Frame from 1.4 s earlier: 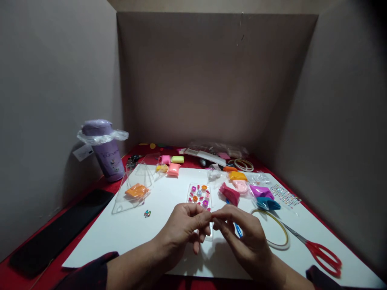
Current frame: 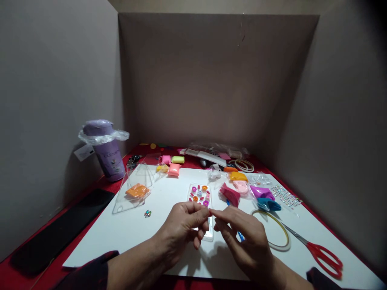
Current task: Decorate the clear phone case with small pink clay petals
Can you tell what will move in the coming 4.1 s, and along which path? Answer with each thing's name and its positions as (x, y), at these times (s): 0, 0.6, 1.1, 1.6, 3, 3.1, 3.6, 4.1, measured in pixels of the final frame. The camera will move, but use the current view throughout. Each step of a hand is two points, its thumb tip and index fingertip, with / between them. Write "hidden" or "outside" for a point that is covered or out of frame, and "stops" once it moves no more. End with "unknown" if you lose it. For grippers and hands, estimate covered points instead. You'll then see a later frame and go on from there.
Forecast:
right hand: (221, 223)/(209, 212) (220, 219)/(213, 212) (220, 220)/(211, 213) (220, 222)/(209, 211) (212, 215)/(216, 228) (213, 216)/(217, 228) (213, 214)/(215, 229) (211, 218)/(214, 228)

